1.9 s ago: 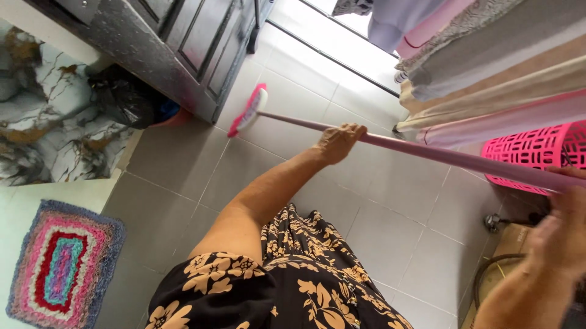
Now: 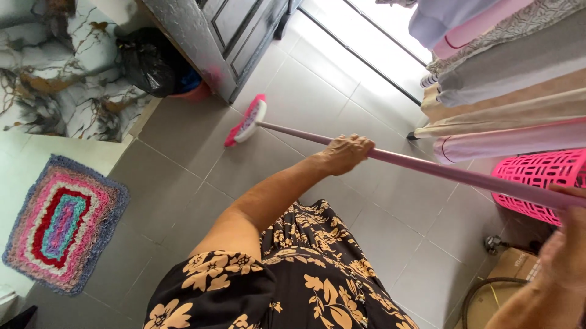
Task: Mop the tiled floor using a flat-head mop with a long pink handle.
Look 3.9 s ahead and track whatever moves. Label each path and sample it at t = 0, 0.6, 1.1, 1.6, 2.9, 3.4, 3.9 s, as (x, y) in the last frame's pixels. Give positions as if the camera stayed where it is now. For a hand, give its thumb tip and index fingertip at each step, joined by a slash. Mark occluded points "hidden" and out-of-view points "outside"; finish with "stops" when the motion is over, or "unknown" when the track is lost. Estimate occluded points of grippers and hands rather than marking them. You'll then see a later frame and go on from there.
pink long-handled mop: (378, 154) (380, 140) (465, 167) (409, 140) (461, 164) (441, 131) (365, 79)
left hand: (367, 154)/(367, 151) (370, 143)/(369, 140) (455, 168)/(455, 163) (396, 140)/(398, 136) (448, 160)/(450, 159) (437, 130)/(434, 122) (361, 77)/(356, 75)
right hand: (554, 200)/(570, 192) (552, 177)/(564, 169) unknown

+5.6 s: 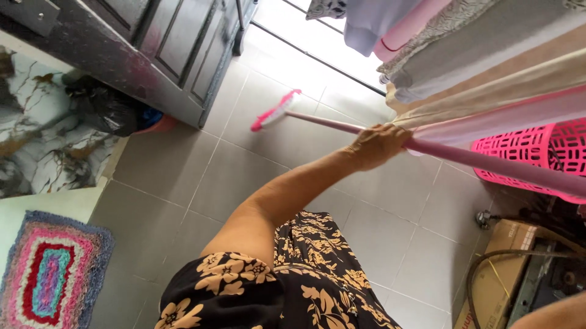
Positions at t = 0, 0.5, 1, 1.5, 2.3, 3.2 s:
pink long-handled mop: (417, 144) (330, 103) (379, 125) (434, 163) (337, 109) (452, 178)
left hand: (408, 148)/(408, 140) (326, 102)/(329, 98) (371, 125)/(374, 117) (422, 163)/(422, 158) (331, 106)/(333, 100) (440, 174)/(439, 169)

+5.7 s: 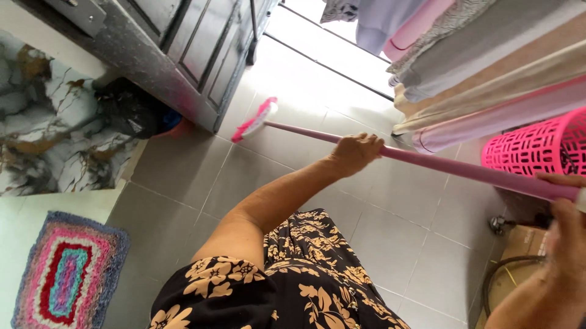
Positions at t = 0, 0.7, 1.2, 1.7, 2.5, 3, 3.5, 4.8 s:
pink long-handled mop: (388, 152) (370, 145) (472, 189) (413, 165) (386, 152) (452, 202) (391, 157) (428, 158)
left hand: (382, 157)/(378, 145) (364, 149)/(358, 141) (464, 196)/(463, 181) (405, 167)/(404, 158) (379, 151)/(376, 144) (444, 205)/(443, 194) (386, 159)/(380, 152) (416, 156)/(415, 152)

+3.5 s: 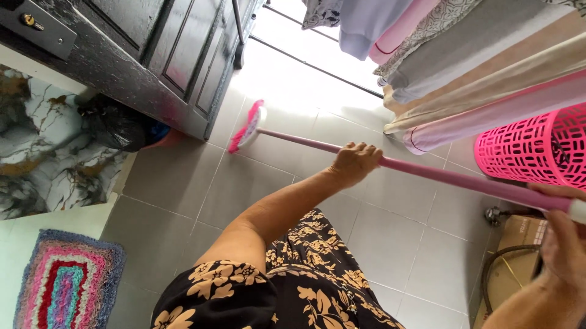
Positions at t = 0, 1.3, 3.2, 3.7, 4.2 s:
pink long-handled mop: (387, 162) (424, 161) (431, 195) (444, 218) (333, 170)
left hand: (382, 163)/(376, 155) (412, 157)/(411, 153) (422, 198)/(420, 189) (433, 222)/(432, 209) (331, 171)/(326, 162)
right hand: (535, 202)/(537, 191) (548, 234)/(563, 231) unknown

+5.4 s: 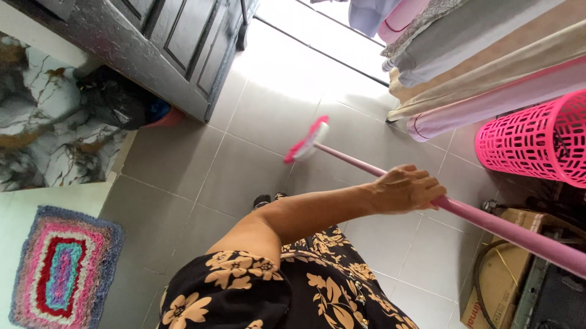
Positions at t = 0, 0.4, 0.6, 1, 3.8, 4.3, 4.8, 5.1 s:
pink long-handled mop: (448, 204) (362, 158) (350, 151) (359, 145) (393, 165) (473, 197) (376, 144) (338, 112)
left hand: (436, 209)/(436, 195) (358, 163)/(352, 154) (346, 157)/(339, 148) (353, 153)/(348, 142) (388, 167)/(382, 159) (463, 203)/(465, 191) (366, 143)/(367, 136) (333, 113)/(332, 107)

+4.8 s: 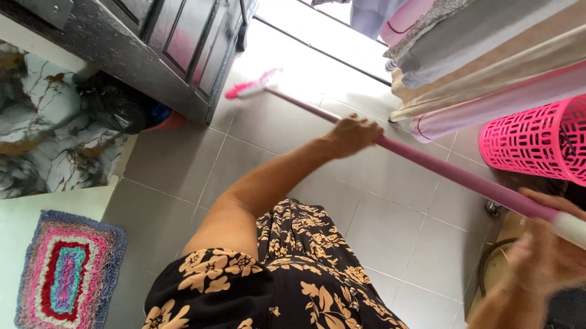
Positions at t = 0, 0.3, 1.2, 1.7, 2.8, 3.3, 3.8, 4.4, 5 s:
pink long-handled mop: (387, 143) (348, 110) (451, 193) (410, 163) (395, 141) (451, 194) (351, 151) (351, 153) (450, 198)
left hand: (376, 141)/(377, 134) (341, 110)/(340, 104) (441, 194)/(439, 185) (401, 160)/(403, 154) (389, 138)/(388, 133) (442, 197)/(443, 187) (348, 153)/(344, 142) (352, 155)/(346, 145) (438, 206)/(442, 193)
right hand: (533, 208)/(577, 202) (446, 160)/(476, 154) unknown

